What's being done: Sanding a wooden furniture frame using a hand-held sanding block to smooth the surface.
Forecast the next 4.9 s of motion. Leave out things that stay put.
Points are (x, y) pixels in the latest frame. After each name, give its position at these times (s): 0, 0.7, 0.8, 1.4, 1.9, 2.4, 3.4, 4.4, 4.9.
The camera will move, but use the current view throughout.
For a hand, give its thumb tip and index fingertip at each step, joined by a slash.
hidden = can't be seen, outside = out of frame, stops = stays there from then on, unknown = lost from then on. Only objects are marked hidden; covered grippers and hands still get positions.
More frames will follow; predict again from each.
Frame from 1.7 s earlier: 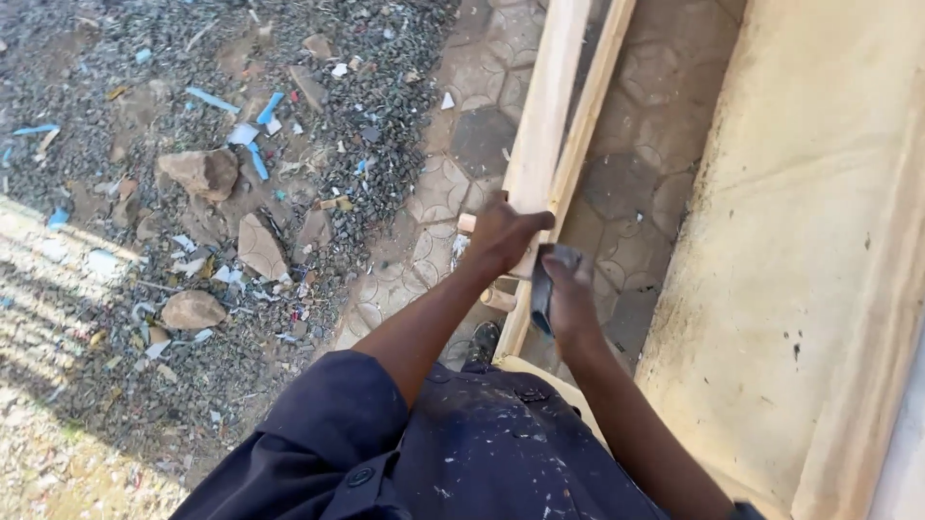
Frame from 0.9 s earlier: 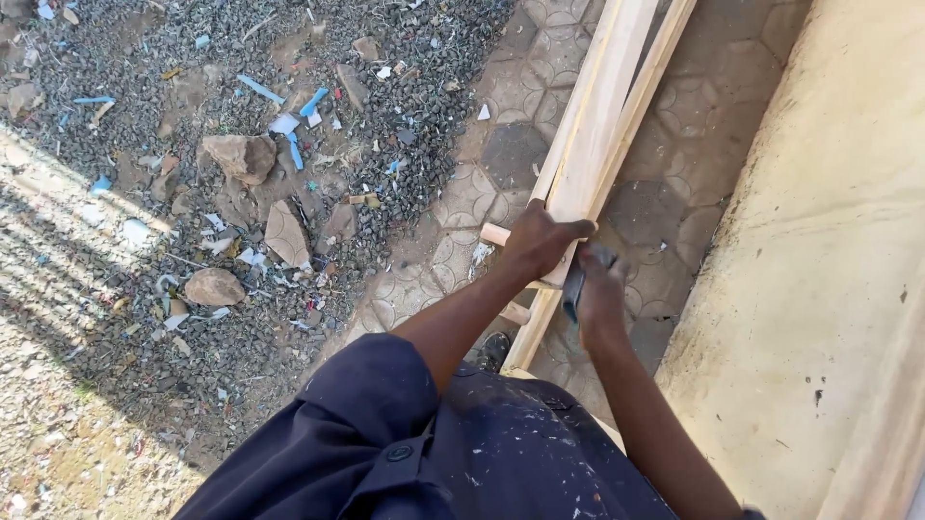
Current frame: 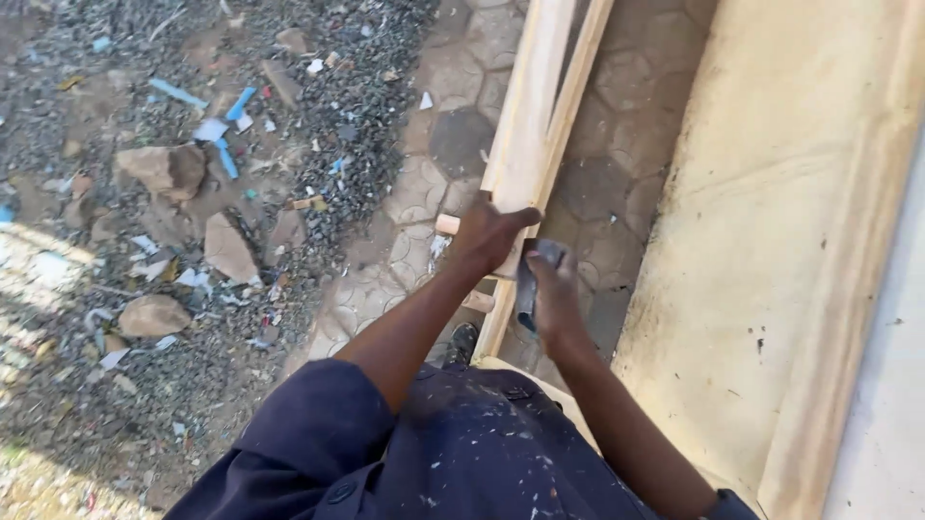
dark sanding block: (530, 282) (530, 275) (533, 257) (526, 274) (534, 276) (522, 277) (534, 276) (522, 254) (536, 280)
wooden furniture frame with pegs: (526, 123) (526, 145) (527, 143) (529, 151) (530, 154) (520, 148) (527, 143) (533, 149) (538, 148)
right hand: (525, 250)/(546, 248) (528, 247)/(543, 241) (533, 231)/(546, 227) (538, 252)/(550, 245) (542, 250)/(552, 244) (528, 254)/(541, 247) (541, 252)/(549, 247) (534, 227)/(544, 223) (539, 254)/(544, 252)

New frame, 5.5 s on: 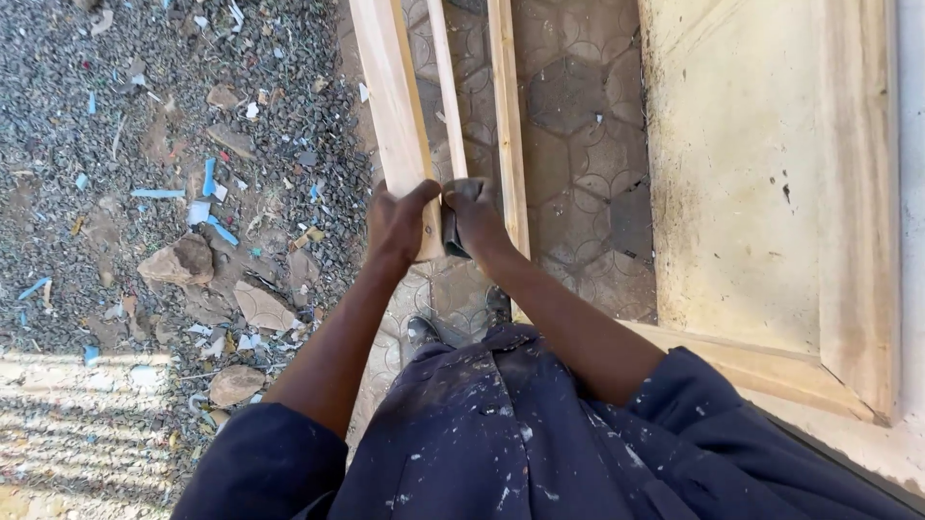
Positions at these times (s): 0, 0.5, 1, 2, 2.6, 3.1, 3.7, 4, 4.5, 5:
dark sanding block: (454, 224) (456, 255) (475, 317) (474, 269) (460, 224) (464, 262) (467, 255) (459, 243) (458, 248) (459, 232)
wooden furniture frame with pegs: (400, 127) (397, 124) (399, 137) (399, 129) (397, 112) (389, 87) (396, 113) (396, 130) stops
right hand: (448, 192)/(463, 184) (441, 230)/(457, 222) (453, 298)/(467, 280) (464, 233)/(480, 231) (457, 192)/(476, 189) (444, 228)/(473, 224) (450, 220)/(480, 215) (447, 209)/(474, 207) (442, 214)/(472, 211) (452, 194)/(478, 196)

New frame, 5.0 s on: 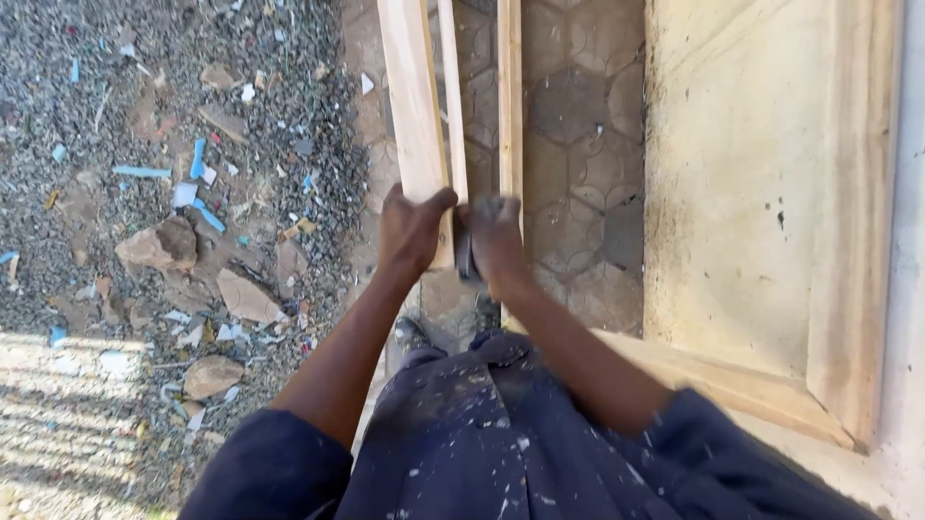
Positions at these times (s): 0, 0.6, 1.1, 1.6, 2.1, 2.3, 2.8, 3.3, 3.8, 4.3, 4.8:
dark sanding block: (467, 241) (467, 256) (396, 44) (412, 46) (410, 63) (409, 70) (407, 88) (407, 41) (354, 32) (371, 84) (402, 158)
wooden furniture frame with pegs: (419, 130) (409, 126) (414, 148) (395, 123) (386, 73) (385, 76) (394, 58) (345, 49) outside (421, 28) (364, 38)
left hand: (457, 199)/(426, 201) (379, 152)/(425, 157) (382, 177)/(432, 166) (368, 162)/(424, 173) (396, 142)/(418, 170) (394, 145)/(412, 170) (372, 95)/(433, 123) (311, 82)/(398, 123) (355, 97)/(407, 108) (438, 159)/(429, 137) (338, 68)/(416, 116)
right hand: (463, 202)/(488, 206) (448, 213)/(468, 206) (364, 35)/outside (361, 34)/outside (327, 73)/(409, 61) (334, 119)/(379, 118) (366, 62)/(427, 52) (372, 22)/outside (314, 42)/outside (348, 87)/(384, 7) (374, 174)/(422, 94)

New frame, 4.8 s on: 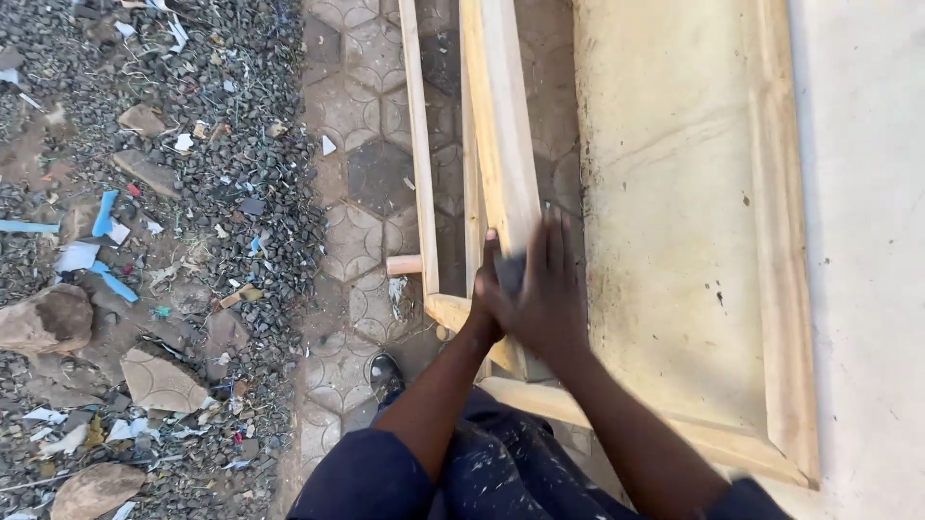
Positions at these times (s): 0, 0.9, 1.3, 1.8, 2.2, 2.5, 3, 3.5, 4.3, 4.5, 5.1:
dark sanding block: (512, 273) (537, 213) (543, 233) (594, 228) (537, 295) (539, 327) (539, 214) (538, 201) (601, 289) (581, 323) (566, 339)
wooden furniture frame with pegs: (506, 173) (505, 171) (496, 170) (509, 196) (514, 167) (514, 140) (513, 176) (519, 222) (533, 236) (528, 236) (526, 242)
left hand: (508, 209)/(526, 235) (491, 235)/(511, 226) (507, 243)/(504, 228) (542, 289)/(522, 273) (509, 296)/(520, 285) (500, 297)/(501, 270) (508, 277)/(529, 291) (517, 284)/(524, 271) (565, 321)/(519, 280) (559, 316)/(517, 277) (549, 282)/(543, 289)
right hand: (474, 284)/(539, 219) (494, 298)/(517, 235) (536, 271)/(556, 225) (584, 251)/(591, 201) (567, 299)/(511, 296) (544, 270)/(517, 282) (561, 221)/(518, 225) (580, 220)/(521, 179) (607, 287)/(586, 258) (587, 297)/(576, 270) (535, 371)/(565, 312)

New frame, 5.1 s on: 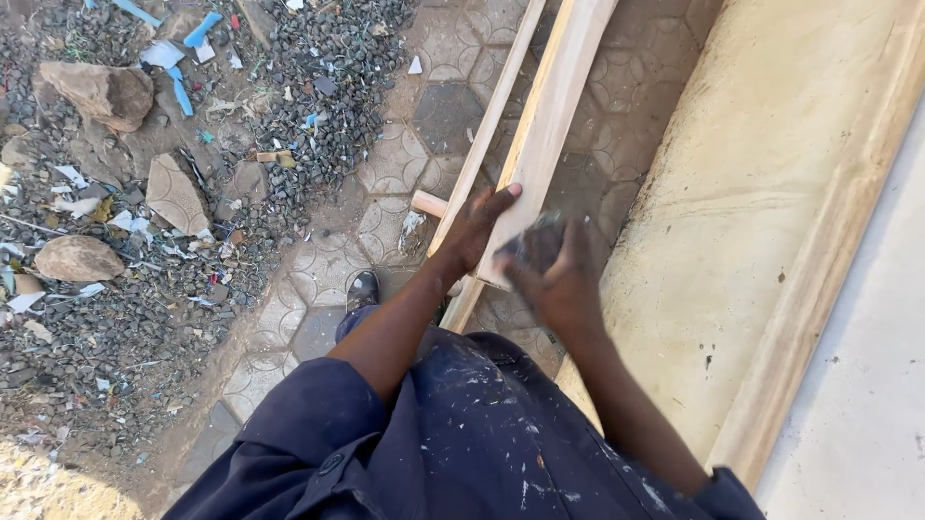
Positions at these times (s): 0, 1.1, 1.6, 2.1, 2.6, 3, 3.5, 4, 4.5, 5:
dark sanding block: (532, 248) (514, 262) (523, 259) (531, 257) (512, 279) (556, 160) (569, 104) (542, 288) (538, 294) (496, 296)
wooden furniture frame with pegs: (539, 142) (542, 128) (539, 137) (539, 146) (538, 146) (523, 165) (528, 160) (555, 150) (567, 151) (552, 159)
left hand: (541, 184)/(535, 208) (500, 210)/(503, 176) (507, 201)/(520, 187) (518, 178)/(532, 204) (510, 162)/(527, 181) (510, 177)/(506, 199) (512, 168)/(514, 180) (550, 238)/(502, 166) (539, 272)/(517, 181) (572, 189)/(539, 113)
right hand: (488, 257)/(544, 229) (474, 259)/(540, 238) (479, 260)/(545, 240) (492, 248)/(561, 226) (515, 238)/(526, 253) (540, 142)/(587, 131) (563, 87)/(595, 82) (553, 274)/(541, 286) (556, 258)/(547, 256) (512, 250)/(494, 256)

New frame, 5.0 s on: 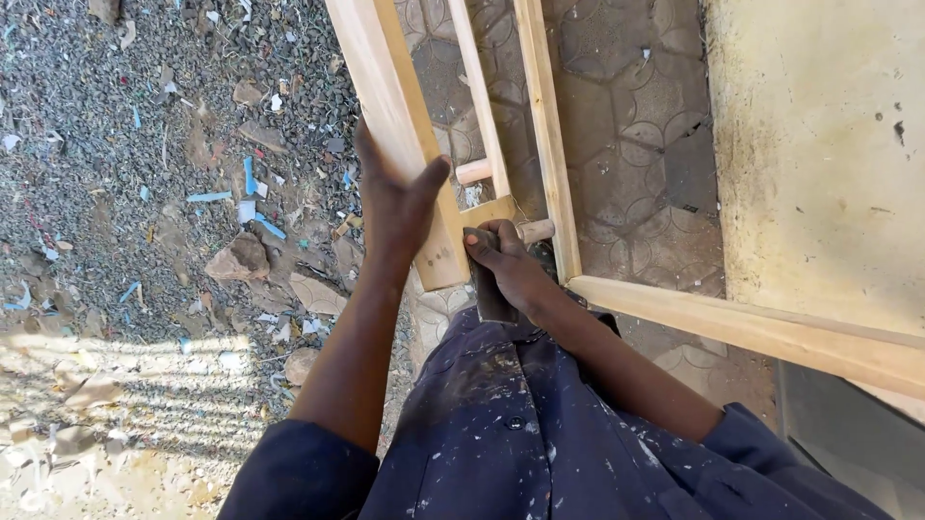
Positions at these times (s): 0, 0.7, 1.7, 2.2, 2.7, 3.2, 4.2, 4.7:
dark sanding block: (488, 279) (476, 201) (476, 183) (478, 192) (470, 186) (480, 218) (490, 224) (479, 200)
wooden furniture frame with pegs: (405, 142) (397, 140) (401, 153) (392, 145) (386, 152) (386, 138) (370, 131) (377, 147)
left hand: (441, 155)/(362, 110) (438, 161)/(399, 147) (440, 160)/(401, 146) (442, 159)/(402, 145) (431, 162)/(395, 149) (438, 165)/(401, 148) (421, 174)/(386, 147) (416, 168)/(387, 145)
right hand: (463, 234)/(473, 236) (460, 185)/(490, 186) (455, 170)/(488, 169) (454, 181)/(491, 180) (448, 173)/(484, 169) (447, 205)/(495, 209) (453, 212)/(500, 215) (443, 186)/(492, 190)

